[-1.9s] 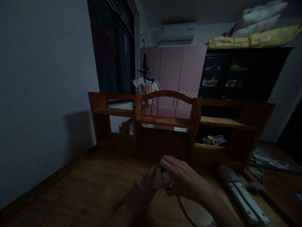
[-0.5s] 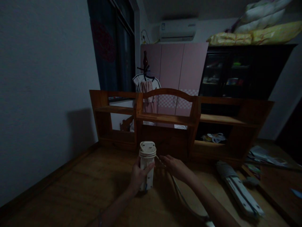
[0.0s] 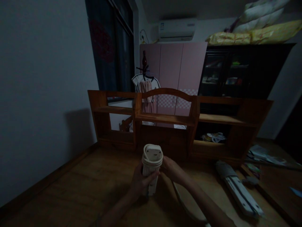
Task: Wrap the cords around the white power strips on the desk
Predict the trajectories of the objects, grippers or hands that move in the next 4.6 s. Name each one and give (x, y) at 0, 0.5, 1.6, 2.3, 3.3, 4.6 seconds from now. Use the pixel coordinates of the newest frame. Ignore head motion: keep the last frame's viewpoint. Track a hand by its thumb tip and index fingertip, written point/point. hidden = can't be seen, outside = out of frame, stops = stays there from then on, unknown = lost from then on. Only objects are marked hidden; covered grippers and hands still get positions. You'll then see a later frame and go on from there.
white power strip with cream cord: (151, 169) (136, 159) (161, 181) (160, 185) (162, 184) (150, 174)
left hand: (158, 171)/(154, 164) (141, 154)/(135, 148) (156, 185)/(162, 178) (159, 185)/(166, 181) (157, 187)/(158, 171) (156, 170)/(155, 167)
right hand: (160, 169)/(156, 160) (159, 170)/(159, 171) (164, 180)/(167, 181) (177, 183)/(177, 180) (165, 168)/(161, 168) (157, 165)/(166, 171)

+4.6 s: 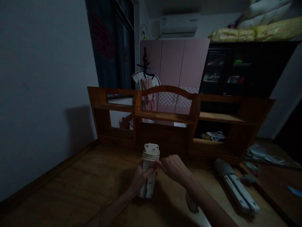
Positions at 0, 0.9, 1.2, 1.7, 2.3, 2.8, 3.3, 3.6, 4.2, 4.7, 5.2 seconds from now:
white power strip with cream cord: (149, 171) (151, 172) (150, 171) (151, 173) (152, 172) (152, 172) (151, 173) (151, 177) (151, 172) (152, 170) (152, 167)
left hand: (155, 166)/(154, 164) (150, 161)/(152, 163) (150, 161)/(152, 162) (151, 161)/(154, 163) (160, 170)/(156, 161) (159, 170)/(154, 160) (159, 169)/(155, 162) (159, 171)/(158, 173) (159, 167)/(152, 160) (158, 167)/(153, 159) (159, 169)/(154, 160)

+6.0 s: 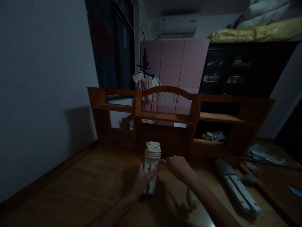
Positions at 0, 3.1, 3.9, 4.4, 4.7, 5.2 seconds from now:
white power strip with cream cord: (151, 168) (167, 190) (167, 187) (162, 178) (158, 169) (153, 169)
left hand: (157, 166)/(150, 157) (163, 190)/(169, 189) (161, 185)/(172, 180) (163, 185)/(166, 166) (163, 178)/(158, 160) (157, 168)/(158, 167)
right hand: (162, 161)/(167, 165) (166, 177)/(160, 172) (166, 167)/(168, 170) (165, 156)/(165, 162) (170, 150)/(163, 154) (160, 162)/(161, 167)

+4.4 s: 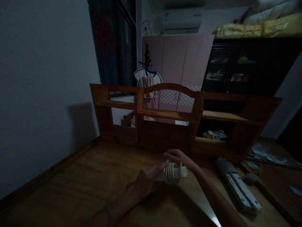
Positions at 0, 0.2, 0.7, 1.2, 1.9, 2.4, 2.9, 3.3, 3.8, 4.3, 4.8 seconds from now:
white power strip with cream cord: (164, 175) (159, 166) (155, 166) (154, 166) (154, 164) (154, 165) (155, 164) (169, 183) (206, 193) (205, 178) (207, 178)
left hand: (165, 181)/(167, 163) (165, 174)/(160, 157) (159, 165)/(159, 164) (159, 164)/(160, 167) (159, 166)/(158, 163) (159, 165)/(156, 159) (161, 167)/(156, 156) (176, 187)/(173, 173) (217, 191)/(202, 168) (212, 174)/(202, 159) (214, 175)/(204, 160)
right hand: (166, 154)/(166, 159) (172, 147)/(164, 151) (162, 159)/(163, 164) (160, 155)/(163, 165) (159, 155)/(161, 162) (159, 157)/(162, 151) (158, 159)/(163, 149) (174, 171)/(178, 167) (208, 174)/(211, 180) (216, 178)/(212, 178) (218, 179)/(217, 173)

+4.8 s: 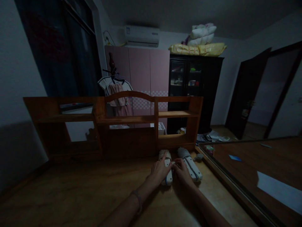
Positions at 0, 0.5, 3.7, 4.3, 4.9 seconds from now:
left hand: (171, 163)/(165, 153) (173, 165)/(164, 152) (114, 176)/(116, 179) (112, 173)/(114, 174) (114, 175)/(116, 176)
right hand: (174, 165)/(174, 161) (173, 168)/(172, 162) (138, 197)/(135, 188) (138, 196)/(134, 189) (138, 193)/(134, 188)

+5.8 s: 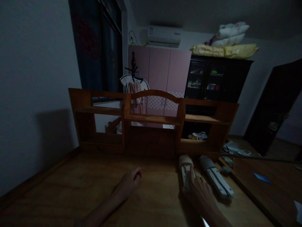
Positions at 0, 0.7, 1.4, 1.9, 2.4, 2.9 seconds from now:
white power strip with cream cord: (187, 172) (159, 177) (160, 179) (160, 180) (160, 180) (157, 182)
left hand: (138, 175)/(141, 178) (143, 173)/(145, 166) (147, 176)/(149, 171) (148, 182)/(155, 174) (148, 180)/(154, 174) (148, 180)/(146, 181)
right hand: (188, 184)/(191, 168) (163, 195)/(163, 170) (163, 200)/(165, 170) (161, 201)/(166, 170) (161, 203)/(164, 172) (158, 218)/(155, 186)

